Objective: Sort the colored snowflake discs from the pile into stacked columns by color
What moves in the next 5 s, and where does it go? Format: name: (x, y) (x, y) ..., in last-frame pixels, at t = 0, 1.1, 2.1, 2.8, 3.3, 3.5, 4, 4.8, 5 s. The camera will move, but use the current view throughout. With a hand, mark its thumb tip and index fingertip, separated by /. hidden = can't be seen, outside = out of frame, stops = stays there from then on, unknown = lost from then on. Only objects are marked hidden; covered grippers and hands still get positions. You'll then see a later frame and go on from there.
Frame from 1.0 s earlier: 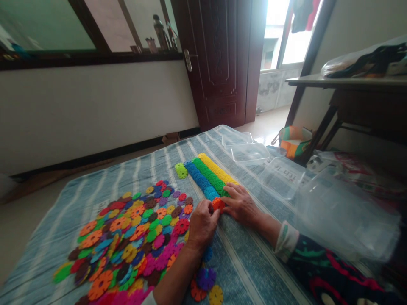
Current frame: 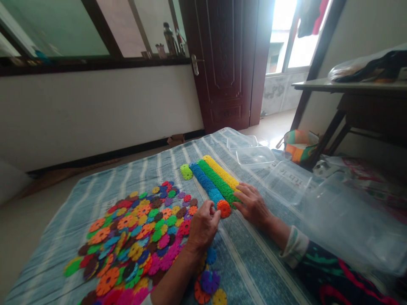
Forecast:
lime green snowflake discs: (186, 171) (186, 171) (184, 172) (188, 176) (234, 199) (237, 200) (239, 202) (235, 201) (235, 201)
left hand: (217, 212)/(216, 211) (182, 183)/(183, 181) (187, 180)/(183, 179) (192, 181)/(188, 183) (236, 203)/(228, 204) (239, 203)/(231, 205) (234, 206)/(236, 213) (231, 203)/(229, 203) (231, 204)/(229, 203)
right hand: (235, 202)/(233, 198) (238, 201)/(234, 197) (241, 197)/(236, 195) (241, 195)/(237, 193) (232, 205)/(232, 196) (236, 203)/(234, 201) (241, 202)/(238, 201) (240, 208)/(240, 203) (240, 207)/(239, 203)

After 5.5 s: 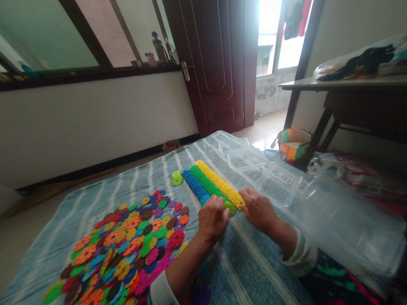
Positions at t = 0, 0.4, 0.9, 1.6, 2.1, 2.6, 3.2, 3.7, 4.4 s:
lime green snowflake discs: (177, 178) (177, 178) (177, 178) (177, 178) (177, 178) (177, 178) (177, 180) (173, 185) (231, 217)
left hand: (224, 209)/(223, 208) (226, 210)/(225, 208) (227, 210)/(226, 208) (237, 209)/(235, 188) (237, 209)/(234, 190) (177, 190)/(179, 185) (178, 186)/(175, 184) (173, 187)/(169, 188) (233, 219)/(228, 223)
right hand: (242, 206)/(239, 203) (240, 205)/(240, 204) (240, 205)/(238, 203) (241, 205)/(235, 200) (240, 205)/(235, 201) (245, 206)/(235, 200) (244, 204)/(234, 203) (246, 203)/(234, 200) (233, 218)/(228, 224)

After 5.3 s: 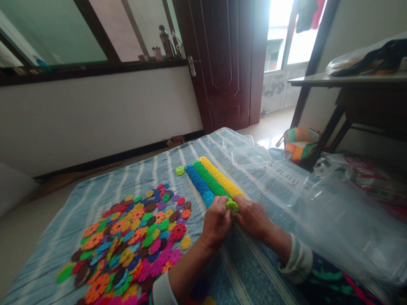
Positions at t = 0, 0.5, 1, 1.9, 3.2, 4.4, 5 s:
lime green snowflake discs: (180, 170) (180, 170) (180, 170) (180, 170) (173, 178) (235, 215) (234, 208)
left hand: (226, 210)/(230, 207) (226, 212)/(230, 208) (220, 209)/(224, 207) (174, 176)/(175, 178) (180, 181)/(170, 183) (229, 220)/(229, 225) (229, 214)/(231, 216)
right hand: (237, 213)/(234, 207) (238, 213)/(234, 209) (240, 213)/(235, 209) (235, 208)/(234, 212) (239, 201)/(236, 205) (242, 220)/(241, 215) (239, 217)/(239, 210)

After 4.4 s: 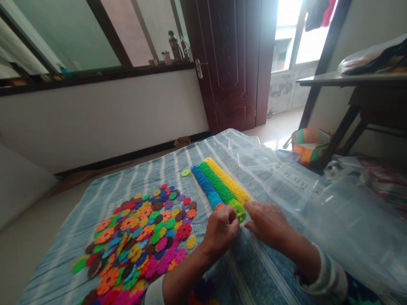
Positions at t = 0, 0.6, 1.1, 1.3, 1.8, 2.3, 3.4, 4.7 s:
lime green snowflake discs: (186, 173) (186, 173) (186, 173) (186, 173) (186, 173) hidden (192, 243) (188, 290)
left hand: (235, 221)/(234, 226) (234, 215)/(236, 218) (232, 217)/(234, 219) (229, 215)/(229, 219) (190, 188)/(191, 190) (188, 173)/(190, 169) (205, 244)/(200, 241) (206, 284)/(205, 272)
right hand: (247, 222)/(246, 217) (245, 218)/(245, 212) (244, 218)/(242, 212) (245, 218)/(241, 212) (246, 222)/(242, 212) (248, 218)/(244, 213) (218, 258)/(209, 238) (205, 289)/(194, 284)

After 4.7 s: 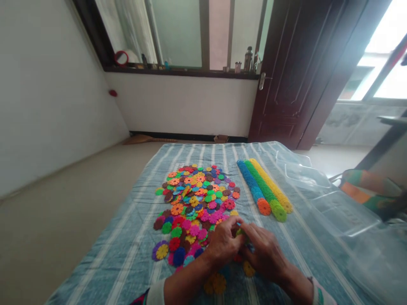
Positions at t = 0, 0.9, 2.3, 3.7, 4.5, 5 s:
lime green snowflake discs: (238, 230) (245, 241) (286, 215) (283, 214) (283, 219) (284, 222)
left hand: (248, 236)/(246, 230) (249, 244)/(249, 233) (250, 240)/(252, 236) (248, 241)/(251, 241) (204, 208)/(204, 208) (186, 203)/(188, 202)
right hand: (243, 241)/(237, 233) (246, 252)/(240, 239) (288, 214)/(284, 213) (284, 217)/(274, 204) (263, 227)/(258, 221) (244, 228)/(244, 230)

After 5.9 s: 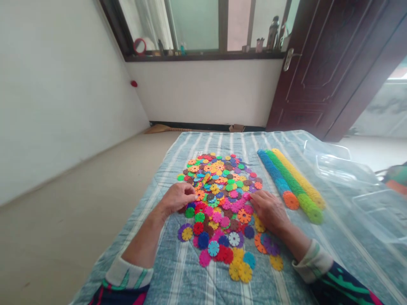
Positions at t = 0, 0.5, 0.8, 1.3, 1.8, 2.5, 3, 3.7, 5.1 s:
red snowflake disc: (200, 207) (202, 207) (202, 205) (199, 205) (199, 213) (206, 204) (236, 211) (242, 216) (253, 196)
left hand: (197, 197)/(194, 199) (199, 211)/(199, 213) (200, 212)/(203, 212) (198, 213)/(199, 211) (195, 219)/(199, 216) (207, 201)/(201, 203) (234, 209)/(229, 211) (242, 215)/(238, 215) (217, 205)/(222, 198)
right hand: (252, 200)/(250, 203) (254, 198)/(253, 204) (253, 197)/(253, 203) (252, 196)/(252, 201) (253, 198)/(252, 202) (251, 199)/(247, 200) (239, 208)/(236, 210) (241, 209)/(240, 210) (254, 192)/(253, 194)

